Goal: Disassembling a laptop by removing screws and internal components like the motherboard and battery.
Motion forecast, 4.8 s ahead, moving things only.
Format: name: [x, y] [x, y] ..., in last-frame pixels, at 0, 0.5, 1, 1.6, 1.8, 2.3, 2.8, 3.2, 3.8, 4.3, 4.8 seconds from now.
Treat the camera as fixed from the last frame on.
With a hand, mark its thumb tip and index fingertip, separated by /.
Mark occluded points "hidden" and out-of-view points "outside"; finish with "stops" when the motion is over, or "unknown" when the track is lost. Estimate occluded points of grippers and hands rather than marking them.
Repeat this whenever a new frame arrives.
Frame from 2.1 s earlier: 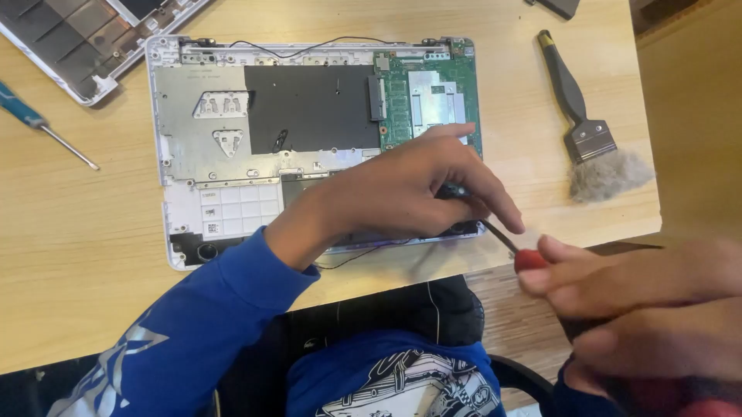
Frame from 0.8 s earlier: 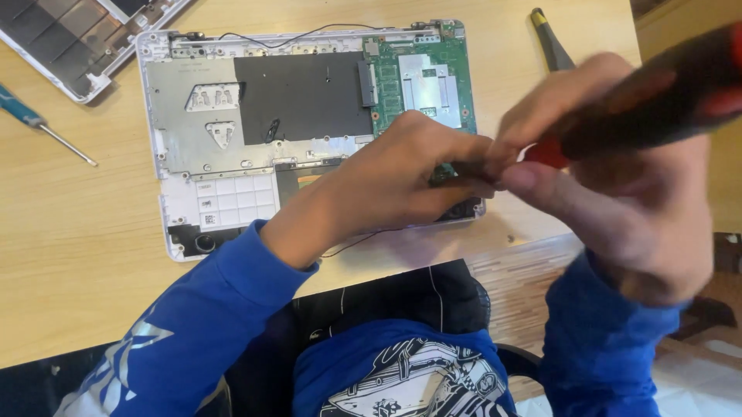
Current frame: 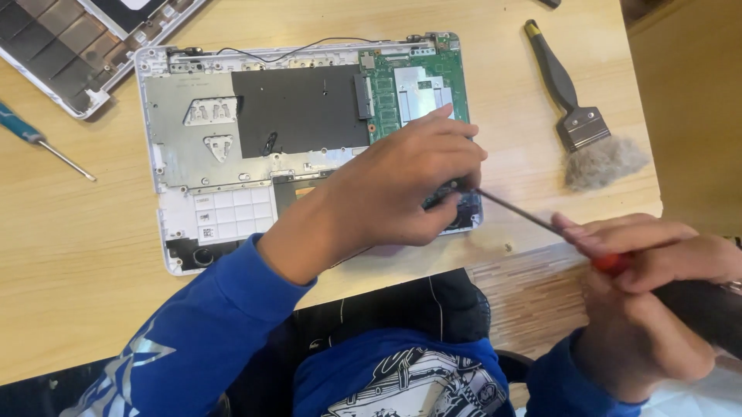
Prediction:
large red and black screwdriver: [632, 276] [636, 255] [632, 258] [640, 236] [642, 233] [654, 231] [674, 239] [679, 230] [673, 190] [637, 156] [667, 177]
left hand: [449, 191]/[460, 199] [450, 183]/[452, 194] [455, 188]/[466, 194] [467, 201]/[465, 202] [468, 201]/[464, 201] [478, 195]/[478, 194] [495, 161]/[497, 188] [492, 157]/[498, 196] [494, 163]/[484, 174] [485, 169]/[474, 181] [457, 186]/[477, 157]
right hand: [611, 297]/[628, 283] [628, 279]/[659, 257] [613, 263]/[658, 251] [645, 248]/[676, 229] [645, 244]/[678, 225] [665, 238]/[696, 220] [702, 244]/[722, 229] [712, 237]/[739, 225] [694, 174]/[726, 172] [649, 134]/[653, 138] [685, 157]/[685, 160]

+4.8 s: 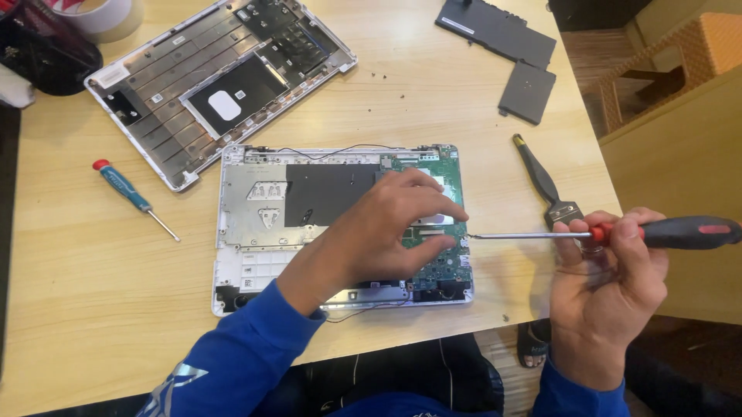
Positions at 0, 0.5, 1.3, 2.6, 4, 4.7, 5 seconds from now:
large red and black screwdriver: [614, 234] [643, 262] [616, 247] [612, 245] [609, 255] [541, 249] [552, 266]
left hand: [450, 245]/[464, 222] [451, 250]/[464, 210] [450, 244]/[459, 211] [448, 243]/[457, 212] [445, 251]/[459, 260] [484, 264]/[476, 263] [481, 268]/[504, 264]
right hand: [622, 218]/[626, 220] [600, 240]/[631, 242] [585, 225]/[610, 233] [584, 222]/[607, 229] [549, 230]/[586, 236] [480, 230]/[508, 250] [509, 286]/[502, 247]

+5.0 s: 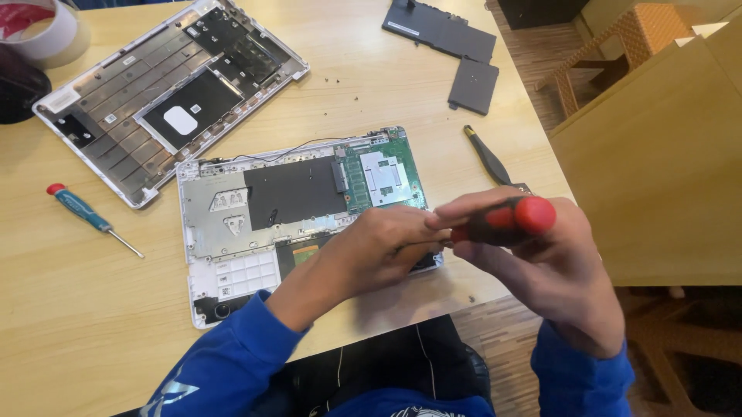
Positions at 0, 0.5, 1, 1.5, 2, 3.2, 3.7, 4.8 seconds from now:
large red and black screwdriver: [485, 228] [487, 215] [497, 197] [489, 199] [514, 237] [468, 181] [529, 199] [485, 187]
left hand: [436, 245]/[455, 239] [445, 247]/[449, 251] [446, 237]/[459, 230] [447, 240]/[462, 231] [455, 242]/[467, 236] [442, 236]/[441, 240] [441, 243]/[468, 233] [456, 229]/[469, 217]
right hand: [451, 251]/[442, 217] [465, 266]/[451, 178] [452, 228]/[494, 194] [437, 226]/[474, 212] [451, 241]/[509, 241] [455, 216]/[439, 144] [567, 265]/[545, 145] [547, 49]/[523, 53]

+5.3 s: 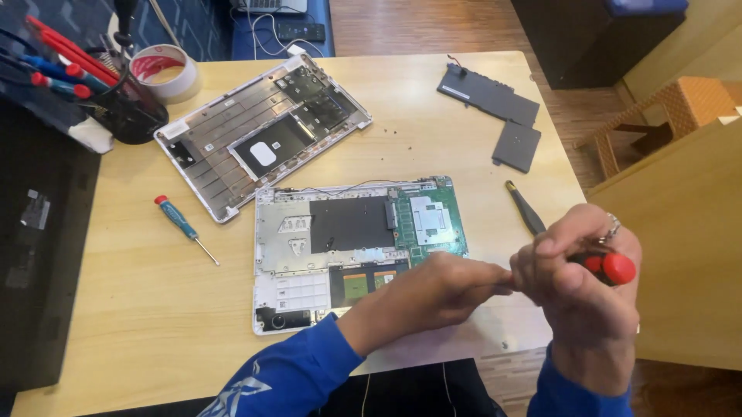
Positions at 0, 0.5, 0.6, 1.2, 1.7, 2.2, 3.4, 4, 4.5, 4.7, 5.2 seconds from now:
large red and black screwdriver: [556, 273] [554, 263] [516, 255] [537, 305] [489, 272] [483, 263] [478, 239] [475, 172] [484, 205] [488, 203] [479, 200]
open laptop chassis with green motherboard: [361, 254] [353, 261] [353, 260] [404, 326] [376, 288] [367, 274] [363, 251] stops
tiny dark screw: [409, 147] [409, 147] [409, 147] [409, 147] [409, 147] [409, 147] hidden hidden hidden [369, 196] [366, 192]
left hand: [501, 290]/[516, 288] [275, 281]/[234, 246] [278, 273]/[239, 238] [317, 339]/[284, 294] [306, 299]/[267, 258] [352, 157]/[352, 153] [366, 176]/[362, 184] [354, 181]/[364, 203] stops
right hand: [562, 275]/[549, 256] [542, 222]/[509, 225] [484, 224]/[475, 220] [503, 294]/[504, 285] [452, 266]/[476, 269] [446, 251]/[473, 249] [459, 237]/[473, 238] [450, 164]/[462, 161] [466, 187]/[475, 202] [472, 182]/[485, 194] [464, 181]/[473, 193]

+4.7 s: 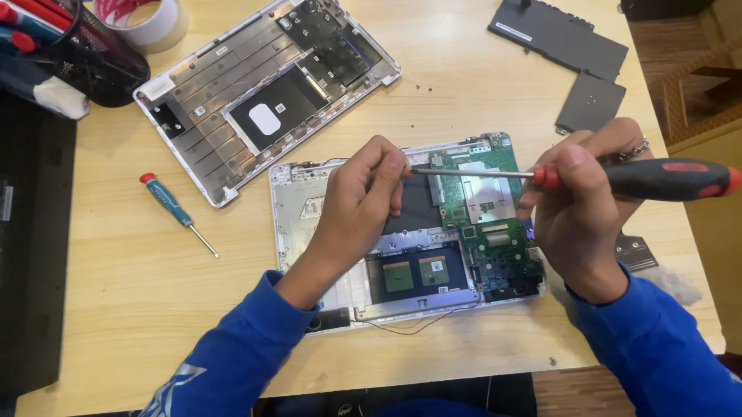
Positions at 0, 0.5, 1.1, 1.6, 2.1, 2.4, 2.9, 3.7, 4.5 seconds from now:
large red and black screwdriver: [586, 178] [575, 175] [586, 175] [631, 178] [595, 180] [593, 180] [583, 185] [512, 149] [512, 142]
tiny dark screw: [410, 169] [407, 164] [418, 164] [466, 205] [446, 209] [446, 210] [444, 212] hidden hidden
left hand: [397, 156]/[407, 180] [396, 154]/[401, 182] [394, 150]/[422, 168] [421, 214]/[442, 189] [427, 219]/[441, 191] [428, 219]/[441, 192] [427, 218]/[442, 189] [457, 219]/[449, 185] [470, 212]/[466, 175]
right hand: [563, 149]/[580, 164] [554, 149]/[563, 164] [562, 149]/[572, 165] [603, 144]/[627, 175] [563, 152]/[588, 176] [561, 154]/[584, 179] [542, 160]/[572, 181] [454, 136]/[504, 184] [467, 186]/[463, 156]

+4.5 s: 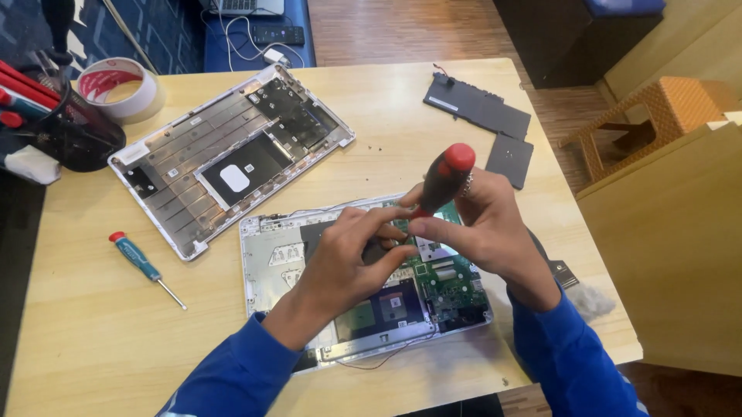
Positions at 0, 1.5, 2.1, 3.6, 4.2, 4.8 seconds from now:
large red and black screwdriver: [437, 191] [429, 194] [426, 204] [419, 211] [444, 207] [481, 163]
left hand: [415, 249]/[409, 219] [412, 244]/[409, 237] [413, 243]/[409, 237] [409, 247]/[408, 248] [415, 248]/[417, 246] [364, 170]/[368, 170]
right hand: [407, 227]/[402, 204] [414, 230]/[393, 202] [403, 241]/[401, 210] [419, 242]/[407, 202] [429, 241]/[412, 216] [472, 163]/[458, 159]

